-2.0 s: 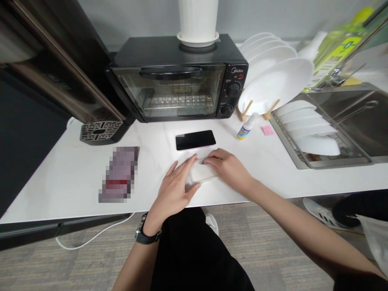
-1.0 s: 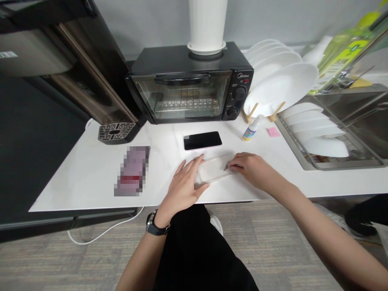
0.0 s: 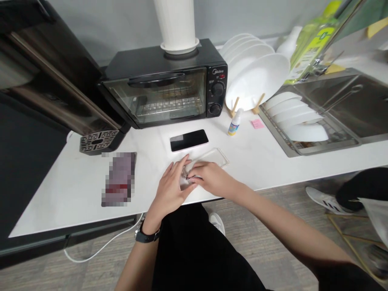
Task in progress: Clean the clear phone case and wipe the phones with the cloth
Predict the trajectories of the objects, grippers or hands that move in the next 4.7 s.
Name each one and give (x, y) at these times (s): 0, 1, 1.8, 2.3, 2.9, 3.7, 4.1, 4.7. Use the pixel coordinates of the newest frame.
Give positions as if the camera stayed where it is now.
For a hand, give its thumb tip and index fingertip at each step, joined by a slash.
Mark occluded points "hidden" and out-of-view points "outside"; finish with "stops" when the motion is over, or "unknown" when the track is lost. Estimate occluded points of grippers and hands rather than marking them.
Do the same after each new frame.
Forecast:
small grey cleaning cloth: (188, 177) (206, 156) (193, 176) (189, 170) (192, 170) (221, 159) (212, 169) (219, 161)
right hand: (187, 180)/(186, 183) (207, 158)/(204, 160) (195, 177)/(191, 179) (191, 174)/(187, 176) (192, 173)/(189, 173) (221, 159)/(218, 160) (214, 170)/(211, 171) (218, 162)/(215, 163)

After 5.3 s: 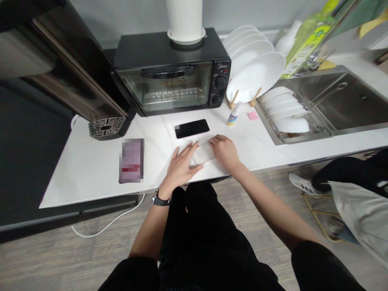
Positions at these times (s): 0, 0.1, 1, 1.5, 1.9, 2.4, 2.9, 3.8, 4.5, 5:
small grey cleaning cloth: (211, 143) (194, 160) (230, 147) (236, 146) (216, 147) (227, 141) (219, 145) (217, 146) (210, 151) (225, 142)
left hand: (201, 165)/(199, 141) (201, 166)/(199, 141) (203, 166)/(197, 142) (193, 158)/(194, 151) (197, 164)/(203, 157) stops
right hand: (211, 145)/(208, 145) (199, 157)/(196, 159) (229, 145)/(229, 146) (237, 146)/(236, 147) (219, 153)/(212, 149) (229, 144)/(222, 140) (223, 150)/(214, 147) (219, 150)/(211, 146) (212, 155)/(205, 154) (226, 142)/(222, 142)

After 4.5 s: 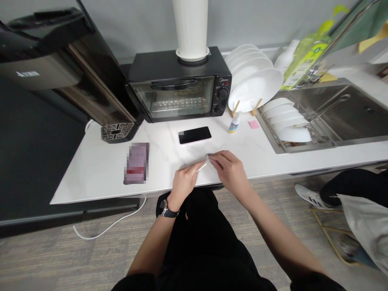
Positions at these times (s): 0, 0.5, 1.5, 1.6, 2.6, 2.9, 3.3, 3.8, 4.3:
small grey cleaning cloth: (210, 157) (225, 149) (197, 168) (210, 160) (198, 168) (219, 153) (197, 170) (209, 159) (221, 149)
left hand: (197, 170)/(204, 163) (196, 170)/(207, 162) (195, 170)/(200, 171) (197, 170)/(205, 165) (195, 170)/(202, 168) (196, 171)/(206, 163) (195, 171)/(202, 170) (196, 170)/(204, 164) (196, 170)/(206, 162)
right hand: (212, 160)/(206, 159) (226, 148)/(222, 149) (201, 174)/(194, 174) (213, 162)/(207, 162) (204, 172)/(195, 172) (221, 155)/(216, 155) (201, 177)/(192, 176) (212, 162)/(205, 160) (222, 151)/(217, 152)

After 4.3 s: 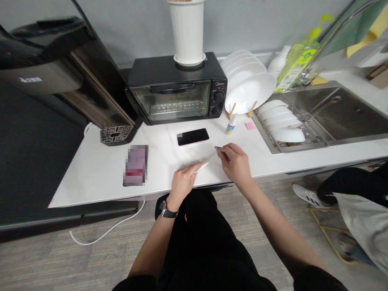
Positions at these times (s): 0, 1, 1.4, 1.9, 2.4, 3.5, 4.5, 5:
clear phone case: (207, 162) (207, 162) (206, 160) (203, 159) (204, 159) (203, 163) (193, 160) (217, 162)
small grey cleaning cloth: (218, 150) (210, 155) (194, 168) (192, 166) (198, 163) (211, 157) (235, 155) (231, 153)
left hand: (194, 170)/(204, 163) (194, 171)/(202, 165) (193, 170)/(198, 171) (192, 169)/(198, 169) (193, 170)/(202, 165) (194, 170)/(202, 163) (189, 161)/(190, 158) (215, 163)/(220, 156)
right hand: (219, 152)/(214, 152) (212, 158)/(207, 157) (197, 174)/(190, 173) (199, 172)/(189, 168) (204, 170)/(193, 165) (214, 162)/(206, 151) (238, 153)/(234, 153) (235, 151)/(231, 150)

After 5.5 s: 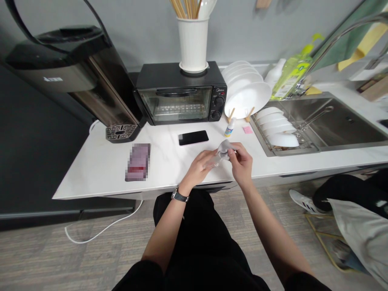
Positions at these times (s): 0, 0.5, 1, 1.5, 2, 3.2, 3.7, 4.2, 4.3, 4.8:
small grey cleaning cloth: (224, 150) (216, 161) (214, 162) (222, 154) (218, 158) (218, 159) (217, 160) (218, 158) (218, 159) (219, 156)
left hand: (216, 164)/(221, 151) (214, 163)/(219, 151) (213, 162)/(218, 150) (214, 163)/(218, 151) (213, 162)/(217, 150) (211, 159)/(216, 149) stops
right hand: (229, 149)/(225, 148) (219, 166)/(212, 160) (217, 169)/(209, 163) (223, 162)/(215, 155) (221, 164)/(213, 156) (218, 164)/(215, 153) (213, 167)/(207, 155) (212, 168)/(214, 151) (212, 168)/(217, 151) (213, 166)/(222, 146)

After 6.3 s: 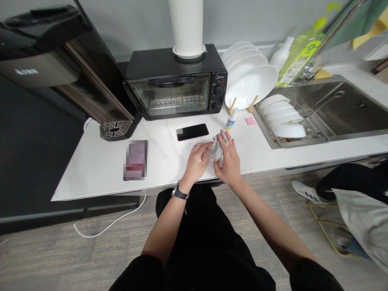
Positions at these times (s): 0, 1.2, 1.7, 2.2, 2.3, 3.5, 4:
clear phone case: (212, 150) (214, 149) (210, 151) (208, 155) (209, 155) (208, 158) (205, 158)
small grey cleaning cloth: (219, 150) (223, 148) (218, 152) (229, 148) (231, 147) (217, 155) (205, 164)
left hand: (209, 150)/(214, 143) (209, 150)/(213, 142) (209, 152)/(213, 141) (201, 160)/(203, 157) (202, 160)/(205, 157) (199, 164)/(206, 162) (199, 166)/(204, 168)
right hand: (216, 159)/(218, 136) (220, 157)/(224, 136) (224, 157)/(218, 141) unknown

